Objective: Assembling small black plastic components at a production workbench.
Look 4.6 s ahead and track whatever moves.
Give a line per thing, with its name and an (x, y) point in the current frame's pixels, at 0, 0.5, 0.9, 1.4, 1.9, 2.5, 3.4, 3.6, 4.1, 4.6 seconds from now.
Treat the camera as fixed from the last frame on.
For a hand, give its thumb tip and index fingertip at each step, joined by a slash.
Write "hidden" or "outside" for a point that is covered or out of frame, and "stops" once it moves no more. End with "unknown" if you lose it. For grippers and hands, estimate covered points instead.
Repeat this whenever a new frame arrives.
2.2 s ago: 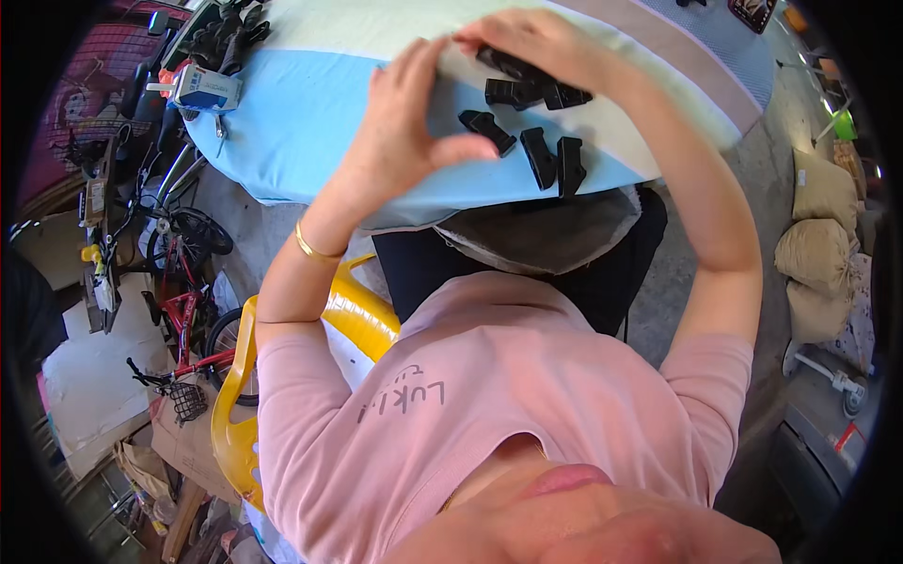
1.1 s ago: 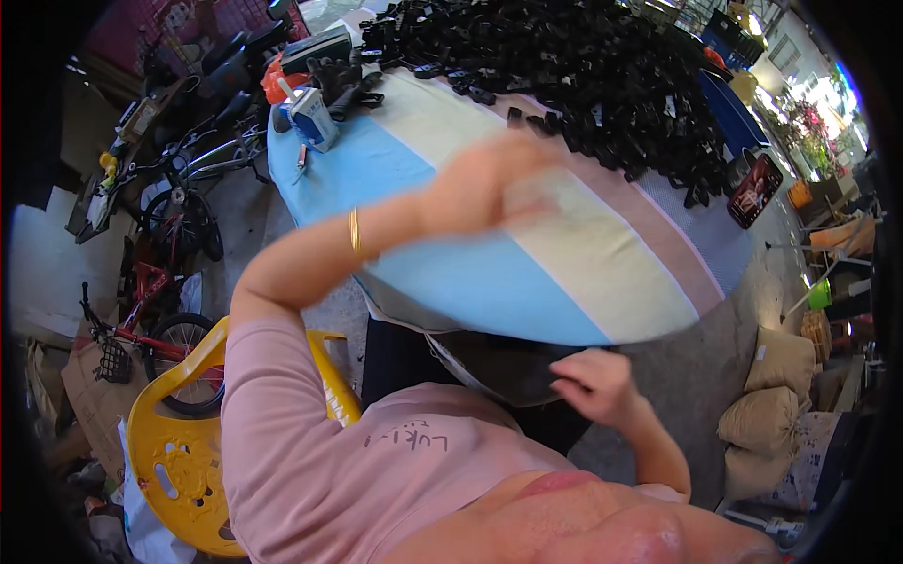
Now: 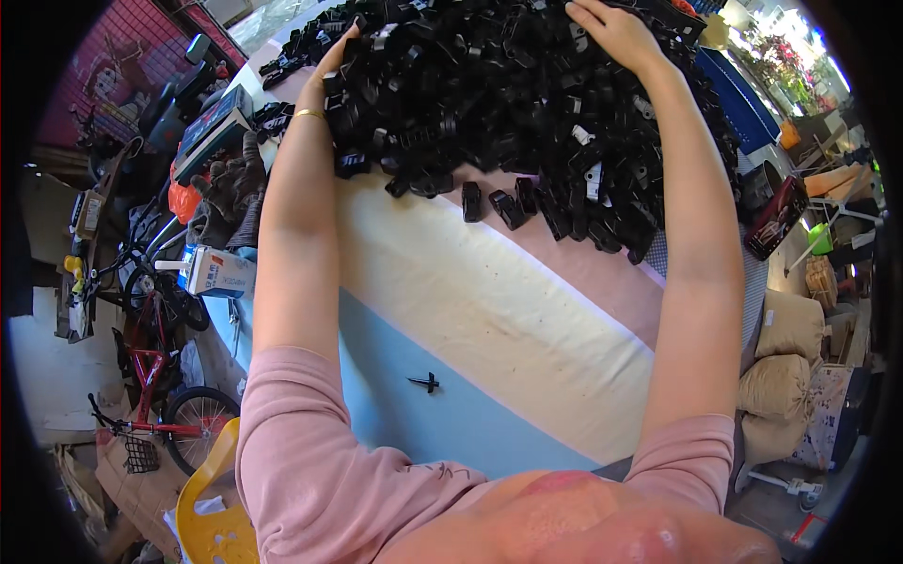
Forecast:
pile of black plastic parts: (508, 106) (527, 158) (534, 223) (546, 231) (561, 269) stops
black plastic clip: hidden hidden hidden hidden hidden (555, 280) (543, 321) (551, 319) (533, 332) (531, 506)
left hand: (356, 28)/(373, 34) (439, 81)/(463, 73) (456, 101)/(491, 90) (489, 87)/(483, 49) (533, 258)/(567, 213) (539, 290)/(550, 248) (534, 336)/(555, 287) (537, 334)/(552, 281) (541, 339)/(549, 295) (507, 331)/(507, 288)
right hand: (567, 13)/(571, 8) (558, 71)/(570, 64) (585, 123)/(593, 113) (517, 391)/(509, 377) (551, 284)/(561, 261) (584, 285)/(597, 248) (560, 331)/(580, 303) (561, 331)/(580, 304) (524, 351)/(551, 336) (542, 513)/(540, 493)

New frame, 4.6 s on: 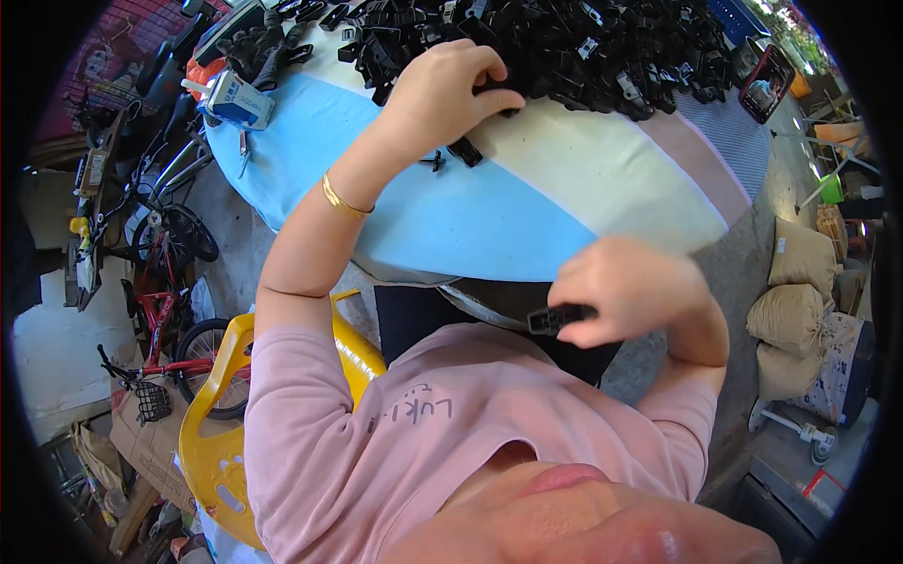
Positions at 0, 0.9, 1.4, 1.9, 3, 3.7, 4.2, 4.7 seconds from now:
black plastic clip: hidden (486, 41) (530, 64) (513, 65) hidden hidden hidden hidden
black plastic clip: hidden hidden hidden hidden (454, 40) (504, 75) (536, 226) hidden
left hand: (508, 106)/(503, 68) (476, 38)/(486, 22) (515, 64)/(520, 41) (525, 73)/(524, 44) (454, 43)/(456, 31) (501, 57)/(507, 45) (516, 70)/(514, 33) (484, 26)/(470, 13)
right hand: (573, 327)/(568, 300) (531, 116)/(527, 96) (542, 83)/(559, 64) (525, 94)/(539, 57) (480, 124)/(474, 96) (499, 89)/(511, 62) (564, 238)/(551, 207) (573, 254)/(577, 232)

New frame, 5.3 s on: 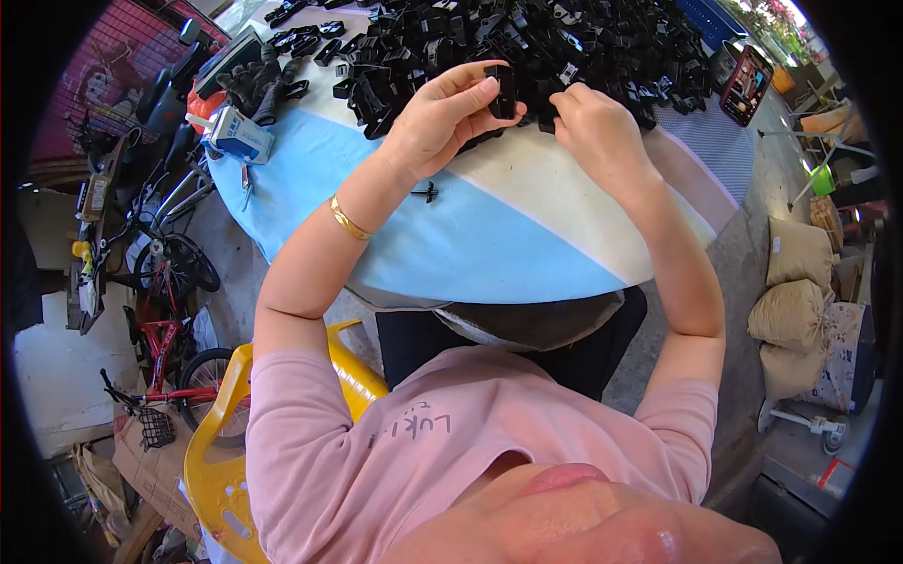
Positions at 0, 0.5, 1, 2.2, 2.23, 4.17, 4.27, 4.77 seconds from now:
black plastic clip: (501, 92) (510, 108) (522, 129) hidden hidden hidden hidden hidden
black plastic clip: hidden hidden hidden (552, 120) (552, 122) (502, 128) (509, 120) (535, 274)
left hand: (491, 79)/(505, 70) (486, 77)/(513, 81) (506, 98)/(532, 120) (387, 97)/(377, 83) (383, 98)/(365, 86) (505, 93)/(523, 108) (518, 125)/(523, 114) (400, 94)/(371, 57)
right hand: (560, 122)/(561, 104) (556, 116)/(555, 91) (538, 140)/(533, 105) (559, 134)/(563, 117) (559, 134)/(563, 118) (520, 134)/(513, 108) (519, 134)/(514, 109) (555, 286)/(546, 265)

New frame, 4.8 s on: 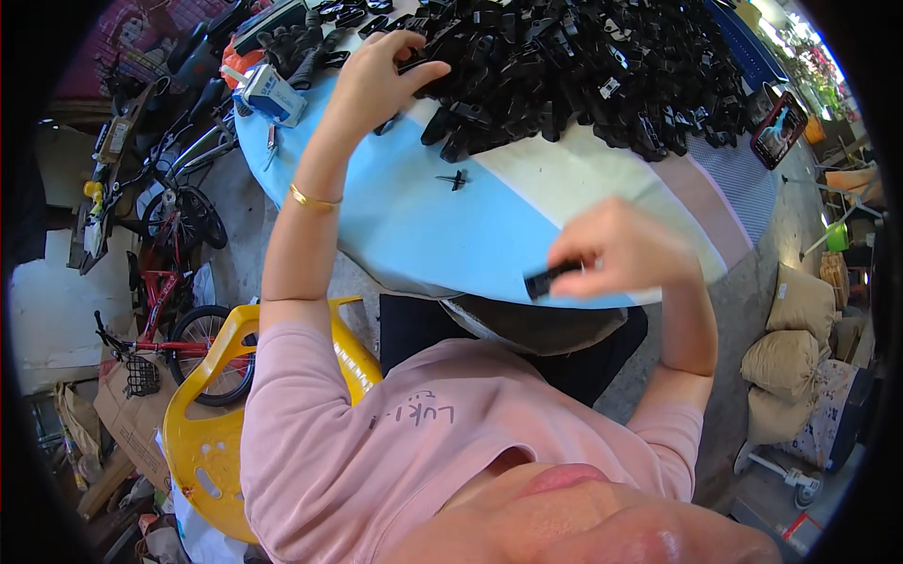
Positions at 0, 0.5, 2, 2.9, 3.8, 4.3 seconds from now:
black plastic clip: hidden hidden (561, 108) (550, 112) (558, 237) (558, 237)
black plastic clip: hidden hidden hidden hidden (573, 144) (545, 120)
left hand: (448, 77)/(424, 36) (470, 134)/(450, 78) (548, 108)/(562, 104) (551, 116)/(557, 95) (493, 104)/(467, 87) (523, 99)/(544, 105)
right hand: (570, 292)/(565, 271) (571, 322)/(584, 301) (585, 113)/(590, 88) (562, 139)/(566, 111) (571, 159)/(582, 139) (577, 133)/(586, 123)

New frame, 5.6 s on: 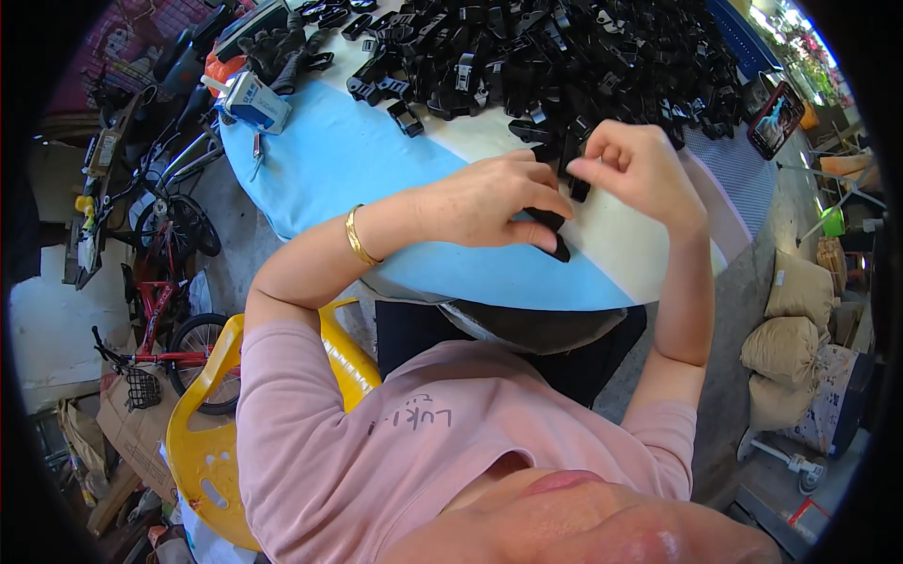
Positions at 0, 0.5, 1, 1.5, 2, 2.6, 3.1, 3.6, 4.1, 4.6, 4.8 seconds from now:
black plastic clip: (556, 248) (556, 248) (556, 248) (556, 248) (556, 248) (556, 248) (556, 248) (556, 248) (556, 248) (556, 248) (548, 271)
black plastic clip: hidden (574, 137) (554, 128) (532, 151) (532, 152) (528, 198) (489, 199) stops
black plastic clip: hidden hidden hidden hidden hidden hidden (582, 150) (584, 94) (567, 102) (585, 214) (588, 224)
left hand: (547, 236)/(571, 207) (436, 121)/(426, 75) (543, 154)/(546, 130) (524, 104)/(539, 137) (549, 174)/(541, 161) (549, 221)/(551, 188) (521, 84)/(519, 66) (562, 106)/(566, 75) (565, 110)/(561, 82) (575, 232)/(605, 196) (571, 254)/(608, 214)
right hand: (585, 168)/(600, 162) (581, 155)/(579, 120) (572, 142)/(569, 103) (559, 159)/(547, 137) (546, 172)/(539, 117) (576, 171)/(564, 150) (562, 163)/(586, 147) (591, 112)/(602, 88) (568, 132)/(582, 104) (614, 104)/(619, 94) (584, 120)/(594, 92)

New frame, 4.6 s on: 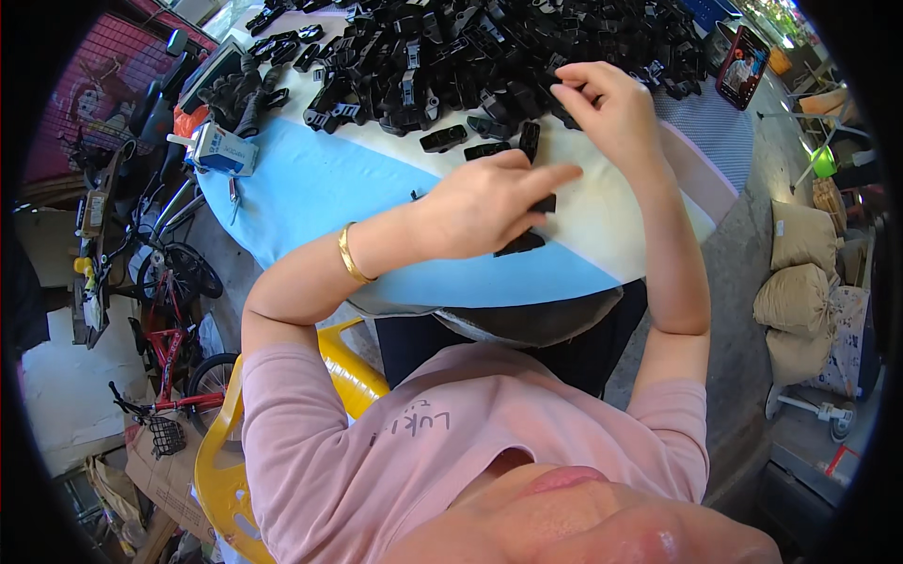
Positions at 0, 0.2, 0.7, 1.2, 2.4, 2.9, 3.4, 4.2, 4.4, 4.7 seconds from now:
black plastic clip: (521, 244) (518, 266) stops
black plastic clip: (507, 222) (507, 222) (507, 222) (507, 222) (502, 247) (510, 237) stops
black plastic clip: hidden hidden (489, 132) (502, 104) (518, 207) (503, 210) stops
black plastic clip: hidden hidden hidden hidden (529, 135) (529, 102) (509, 96) (494, 105) (478, 98) (484, 125)
left hand: (543, 222)/(566, 180) (542, 245)/(572, 198) (494, 146)/(492, 120) (482, 86)/(502, 92) (530, 236)/(540, 183) (409, 105)/(394, 79) (507, 127)/(495, 86) (511, 122)/(504, 80) (490, 99)/(494, 71) (508, 146)/(519, 110)
right hand: (562, 85)/(566, 73) (535, 107)/(539, 76) (531, 99)/(533, 85) (525, 114)/(520, 84) (519, 147)/(529, 122) (526, 107)/(520, 84) (552, 75)/(530, 74) (515, 100)/(522, 108) (547, 78)/(527, 88) (545, 90)/(497, 75)

